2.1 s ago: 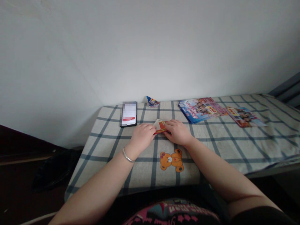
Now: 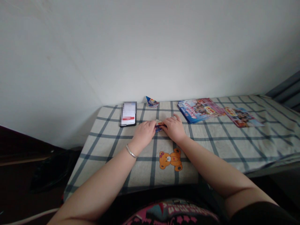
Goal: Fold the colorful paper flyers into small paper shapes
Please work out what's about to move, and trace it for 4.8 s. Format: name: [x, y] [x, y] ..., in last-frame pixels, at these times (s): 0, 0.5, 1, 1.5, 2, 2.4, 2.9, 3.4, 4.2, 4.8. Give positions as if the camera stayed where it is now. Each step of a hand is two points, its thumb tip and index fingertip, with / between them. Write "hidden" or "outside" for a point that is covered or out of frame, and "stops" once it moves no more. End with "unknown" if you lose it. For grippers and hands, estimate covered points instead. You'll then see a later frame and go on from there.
partly folded colorful paper flyer: [158, 126] [160, 123] [160, 123] [159, 124] [159, 124] [161, 123] [158, 121] [160, 120] stops
left hand: [154, 128]/[155, 127] [158, 133]/[162, 132] [159, 133]/[162, 130] [154, 132]/[150, 133] [152, 132]/[150, 131] [160, 137]/[164, 130] [160, 135]/[160, 129] [159, 134]/[159, 129] stops
right hand: [161, 127]/[163, 126] [163, 125]/[164, 124] [164, 123]/[164, 123] [164, 124]/[165, 123] [164, 123]/[164, 123] [164, 123]/[165, 123] [163, 125]/[161, 123] [162, 129]/[159, 128] [165, 126]/[164, 126] [172, 121]/[172, 121]

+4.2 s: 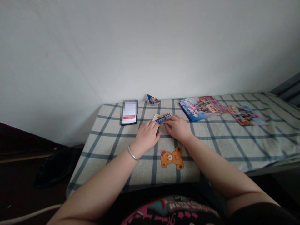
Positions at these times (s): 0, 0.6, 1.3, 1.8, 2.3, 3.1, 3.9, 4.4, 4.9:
left hand: [159, 133]/[159, 127] [159, 132]/[160, 128] [151, 125]/[153, 120] [153, 126]/[154, 120] [156, 128]/[160, 123] [159, 134]/[166, 127] [157, 131]/[164, 128] [158, 130]/[163, 129] [157, 130]/[160, 131]
right hand: [166, 124]/[165, 124] [173, 120]/[174, 119] [168, 123]/[166, 117] [169, 123]/[166, 117] [170, 123]/[168, 112] [168, 125]/[165, 124] [171, 126]/[166, 123] [162, 133]/[161, 129] [161, 134]/[160, 130]

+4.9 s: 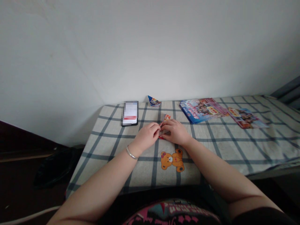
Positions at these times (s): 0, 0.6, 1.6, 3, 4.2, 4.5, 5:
right hand: [161, 136]/[161, 131] [162, 142]/[159, 131] [162, 134]/[162, 134] [165, 129]/[164, 125] [168, 129]/[164, 121] [170, 128]/[164, 120] [169, 128]/[168, 121]

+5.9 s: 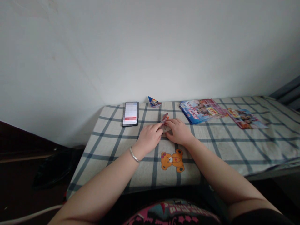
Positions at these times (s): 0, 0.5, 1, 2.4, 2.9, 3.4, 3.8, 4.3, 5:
left hand: [160, 134]/[162, 133] [161, 135]/[165, 131] [158, 133]/[164, 127] [154, 131]/[161, 124] [153, 130]/[161, 124] [155, 132]/[163, 119] [157, 133]/[163, 124] [161, 134]/[168, 129] [159, 130]/[161, 133]
right hand: [167, 132]/[165, 123] [168, 131]/[166, 118] [166, 133]/[166, 116] [172, 125]/[171, 120] [171, 126]/[169, 123] [171, 126]/[169, 124] [170, 126]/[168, 124] [171, 127]/[169, 125] [169, 126]/[167, 125]

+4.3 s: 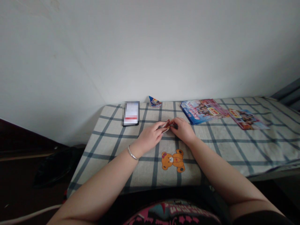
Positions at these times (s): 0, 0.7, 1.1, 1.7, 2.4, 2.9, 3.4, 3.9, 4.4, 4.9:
left hand: [162, 134]/[169, 129] [160, 130]/[161, 133] [160, 132]/[164, 131] [161, 133]/[166, 130] [160, 132]/[162, 132] [160, 131]/[162, 132] [161, 132]/[163, 130] [160, 131]/[164, 126] [160, 131]/[163, 125] [159, 131]/[160, 128]

